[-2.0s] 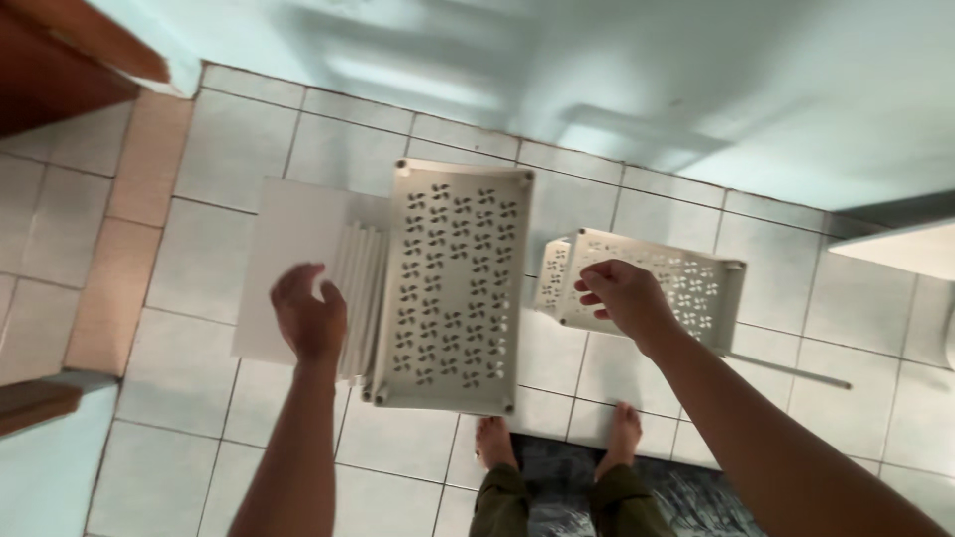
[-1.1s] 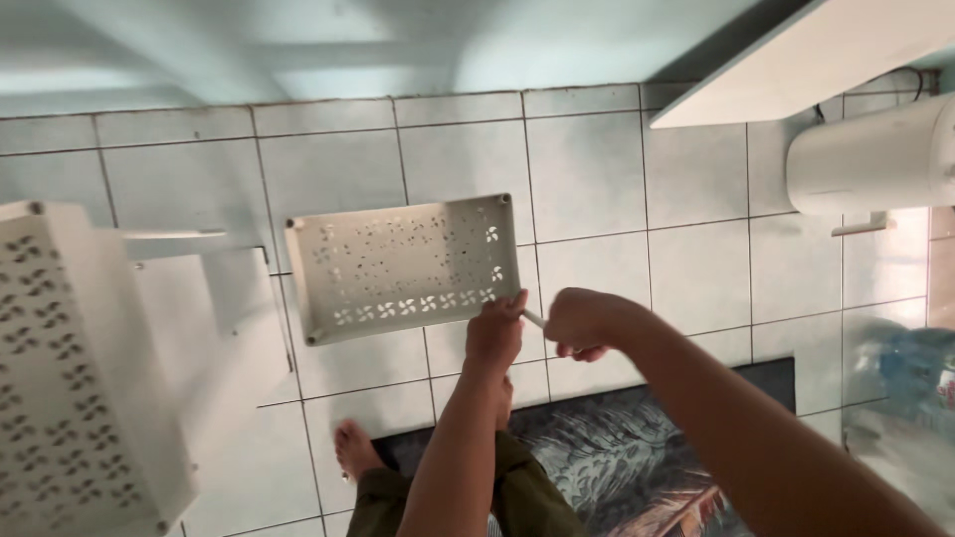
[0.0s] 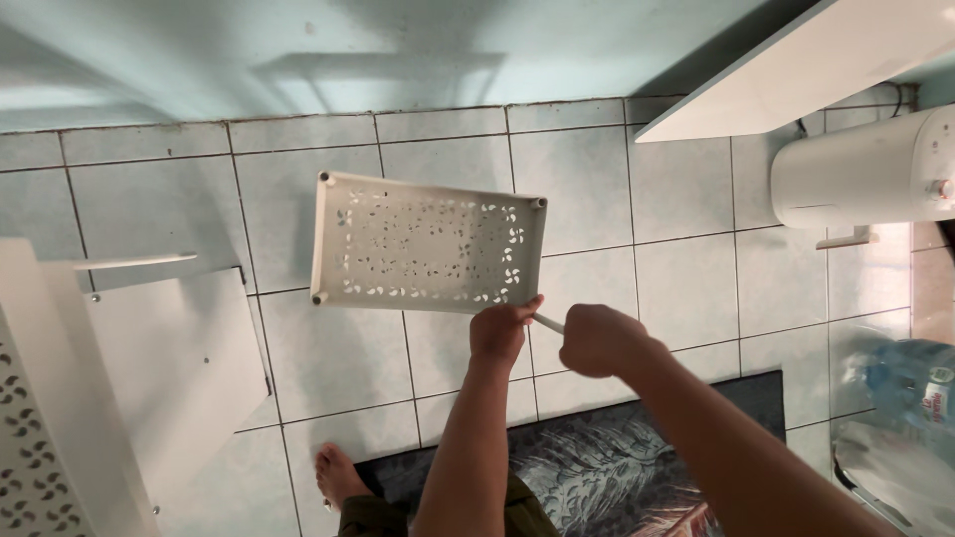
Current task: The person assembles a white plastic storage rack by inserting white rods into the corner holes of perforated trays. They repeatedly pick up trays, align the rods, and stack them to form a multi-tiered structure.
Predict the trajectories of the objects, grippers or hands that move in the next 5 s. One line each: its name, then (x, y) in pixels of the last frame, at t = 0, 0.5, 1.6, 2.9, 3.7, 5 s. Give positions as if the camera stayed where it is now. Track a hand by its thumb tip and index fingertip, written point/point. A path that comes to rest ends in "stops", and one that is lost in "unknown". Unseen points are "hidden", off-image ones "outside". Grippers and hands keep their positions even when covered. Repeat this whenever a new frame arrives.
white perforated plastic tray: (430, 246) (429, 248) (422, 265) (422, 265) (422, 265) (477, 222)
white perforated tray with rods: outside outside outside outside outside (436, 303)
white plastic rod: (582, 339) (579, 334) (435, 216) outside outside hidden
left hand: (526, 312)/(543, 297) (525, 315)/(543, 298) (444, 193)/(459, 175) outside outside (407, 259)/(404, 289)
right hand: (580, 349)/(587, 350) (584, 350)/(588, 348) (469, 290)/(462, 280) outside/(2, 425) (161, 402)/(173, 387) (465, 295)/(456, 309)

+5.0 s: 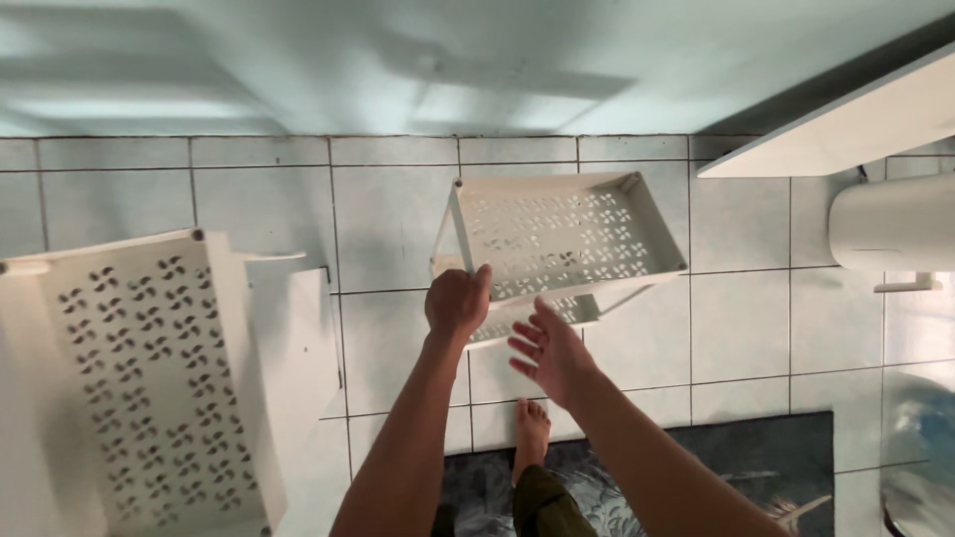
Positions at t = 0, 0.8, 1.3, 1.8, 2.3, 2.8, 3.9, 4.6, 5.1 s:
white perforated plastic tray: (567, 236) (617, 177) (668, 147) (651, 151) (596, 178) (607, 224) (592, 278) (699, 260) (638, 183)
white perforated tray with rods: (515, 310) (435, 326) (461, 304) (511, 323) (456, 356) (425, 391) (441, 323) (436, 318) (366, 293)
white plastic rod: hidden hidden hidden hidden hidden hidden hidden (413, 195) (435, 291)
white plastic rod: hidden hidden hidden hidden hidden hidden (401, 148) (492, 79) (412, 93)
left hand: (485, 268)/(476, 297) (527, 262)/(519, 274) (556, 268)/(536, 296) (447, 148)/(459, 145) (489, 167)/(489, 194) (498, 209)/(483, 244) (585, 270)/(542, 266) (503, 173)/(492, 149) (581, 222)/(550, 228)
right hand: (540, 305)/(526, 319) (594, 201)/(572, 234) (609, 193)/(584, 225) (696, 234)/(693, 248) (612, 199)/(608, 167) (527, 195)/(542, 192) (573, 251)/(586, 234) (606, 232)/(619, 202) (621, 146)/(618, 192)

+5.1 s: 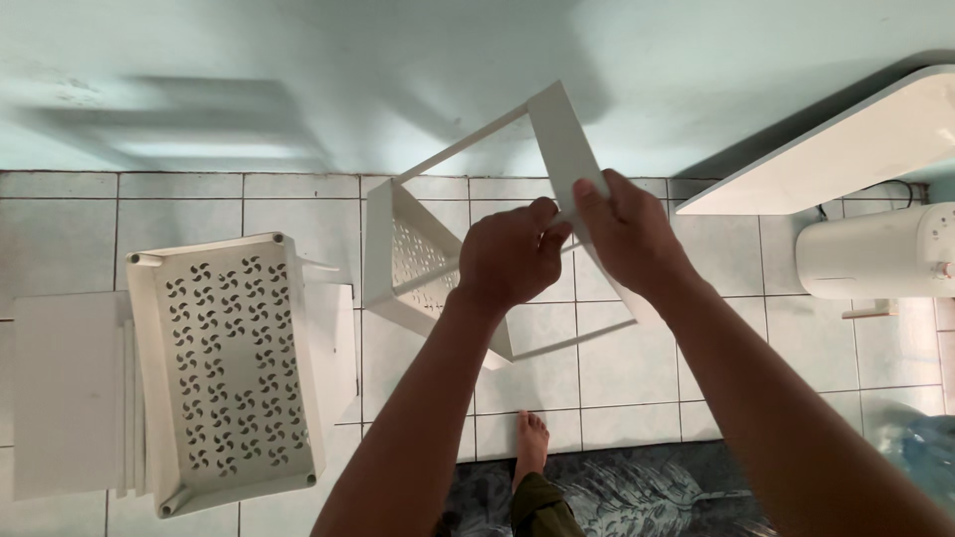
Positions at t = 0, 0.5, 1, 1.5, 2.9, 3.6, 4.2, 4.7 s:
white perforated plastic tray: (589, 194) (599, 182) (595, 233) (570, 208) (547, 235) (526, 256) (413, 230) (268, 272)
white perforated tray with rods: (428, 268) (452, 270) (475, 327) (443, 294) (474, 287) (489, 295) stops
white plastic rod: (477, 260) (509, 278) (564, 356) (484, 299) (457, 321) (463, 358) stops
white plastic rod: (460, 145) (480, 152) (466, 159) (453, 166) (449, 193) (459, 220) stops
left hand: (567, 225)/(548, 230) (580, 247)/(557, 250) (515, 200)/(509, 208) (554, 245)/(544, 257) (477, 298)/(473, 306) (460, 302)/(470, 310) (368, 289)/(376, 269) (251, 370)/(253, 370)
right hand: (589, 178)/(591, 207) (606, 192)/(617, 217) (634, 281)/(646, 283) (563, 222)/(578, 240) (570, 278)/(585, 264) (509, 338)/(515, 328) (471, 304)/(491, 252) (402, 283)/(393, 262)

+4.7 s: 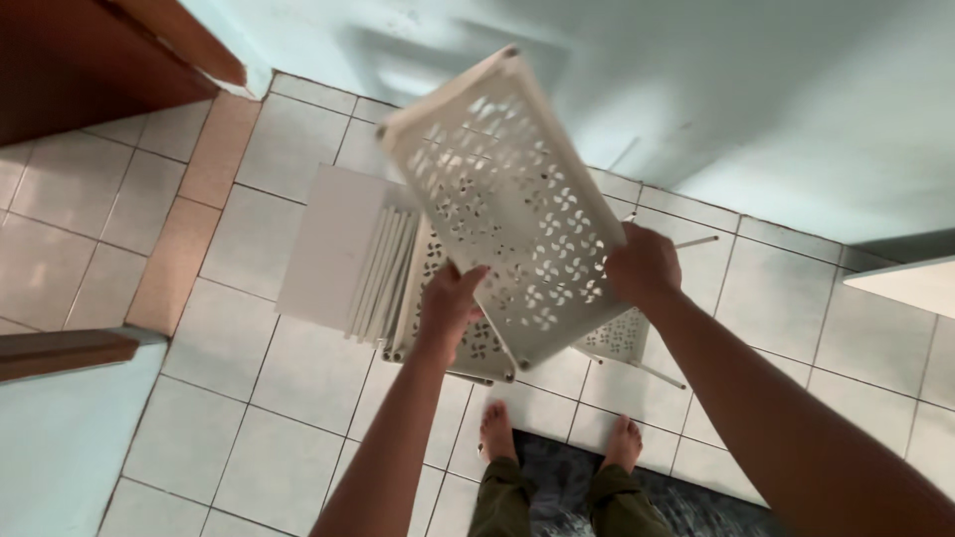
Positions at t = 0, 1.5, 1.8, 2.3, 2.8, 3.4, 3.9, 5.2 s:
white perforated plastic tray: (507, 212) (448, 258) stops
white perforated tray with rods: (619, 321) (619, 321) (619, 321) (619, 321) (631, 287) (655, 357) (681, 314) (684, 284)
white plastic rod: (586, 355) (586, 355) (586, 355) (586, 355) (602, 340) (698, 347) (750, 296) (787, 303)
white plastic rod: (619, 225) (619, 225) (619, 225) (619, 225) (627, 209) (618, 243) (705, 193) (702, 142)
left hand: (483, 278)/(476, 280) (616, 337)/(613, 357) (627, 353)/(624, 361) (585, 366)/(577, 343) (613, 342)/(611, 342) (752, 302)/(746, 300) (679, 318)/(649, 321) (686, 321)/(668, 313)
right hand: (617, 250)/(608, 233) (623, 295)/(629, 269) (681, 369)/(681, 349) (679, 398)/(679, 379) (706, 377)/(708, 361) (676, 357)/(668, 364) (738, 290)/(722, 298) (756, 296)/(743, 322)

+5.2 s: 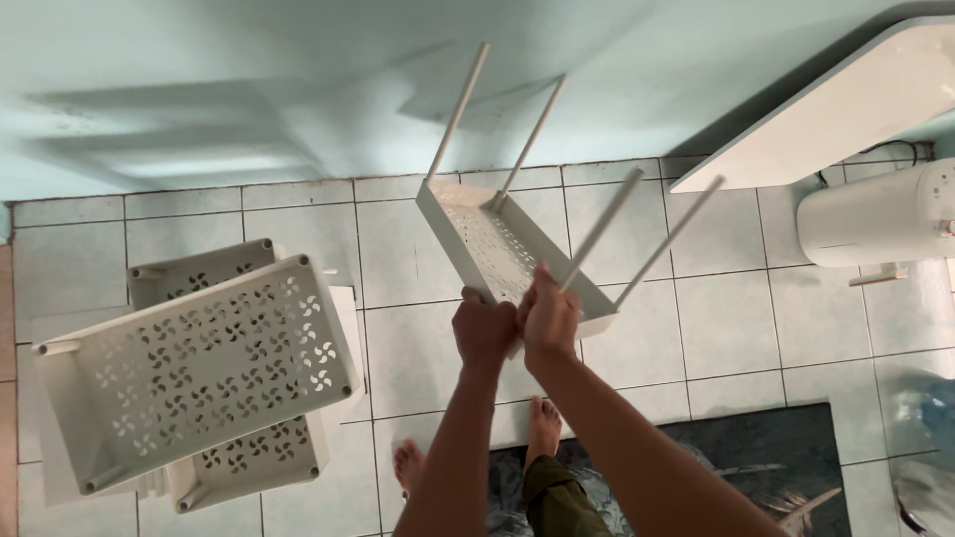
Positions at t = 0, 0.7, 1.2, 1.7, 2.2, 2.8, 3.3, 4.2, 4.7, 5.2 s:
white perforated tray with rods: (507, 261) (518, 290) (521, 302) (477, 350) (451, 378) (446, 366) (495, 372) (487, 331) (469, 304) (521, 294)
white plastic rod: (579, 260) (580, 192) (287, 291) (40, 448) (144, 426) (173, 395) hidden hidden hidden hidden
white plastic rod: (458, 112) (474, 132) (455, 144) (373, 213) (343, 291) (326, 278) (420, 216) (438, 87) (386, 100) (388, 178)
left hand: (503, 310)/(489, 306) (494, 337)/(493, 322) (489, 354)/(479, 334) (355, 495)/(351, 471) (342, 511)/(343, 483) (358, 498)/(361, 464) (431, 450)/(425, 412) (491, 470)/(425, 408) (389, 350)/(311, 332) (420, 336)/(411, 335)
right hand: (545, 266)/(540, 300) (535, 218)/(552, 261) (303, 341)/(295, 339) (65, 509)/(81, 478) (140, 468)/(136, 459) (156, 469)/(165, 423) outside/(105, 535) (321, 204)/(325, 208) (224, 286)/(232, 290) (196, 283)/(226, 371)

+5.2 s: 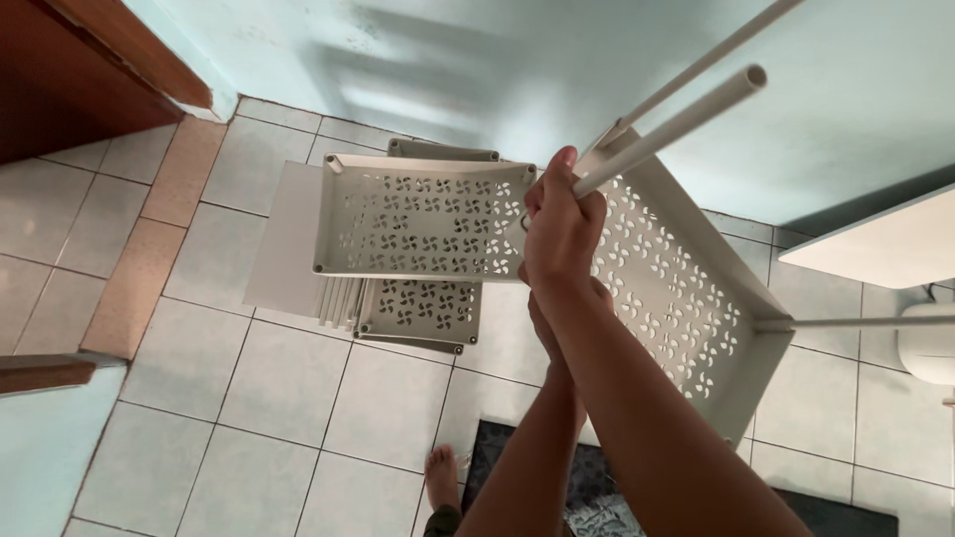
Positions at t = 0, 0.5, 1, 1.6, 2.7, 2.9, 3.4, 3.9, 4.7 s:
white perforated tray with rods: (657, 291) (608, 249) (537, 234) (466, 247) (322, 249) (362, 273) (408, 293) (269, 318) (176, 330)
white plastic rod: (649, 146) (643, 158) (555, 54) (433, 102) (30, 111) (184, 149) (72, 102) (145, 93) (357, 279)
left hand: (582, 286)/(563, 288) (563, 258)/(510, 262) (483, 227)/(432, 238) (404, 245)/(358, 254) (206, 296)/(128, 299) (226, 290)/(183, 290) (249, 321)/(226, 314) (119, 389)/(105, 384) (109, 428)/(97, 439)
right hand: (568, 150)/(550, 212) (519, 153)/(519, 208) (405, 101)/(421, 163) (318, 141)/(307, 180) (8, 279)/(112, 287) (106, 236)/(146, 279) outside/(57, 243) (174, 105)/(176, 152) (350, 297)/(361, 296)

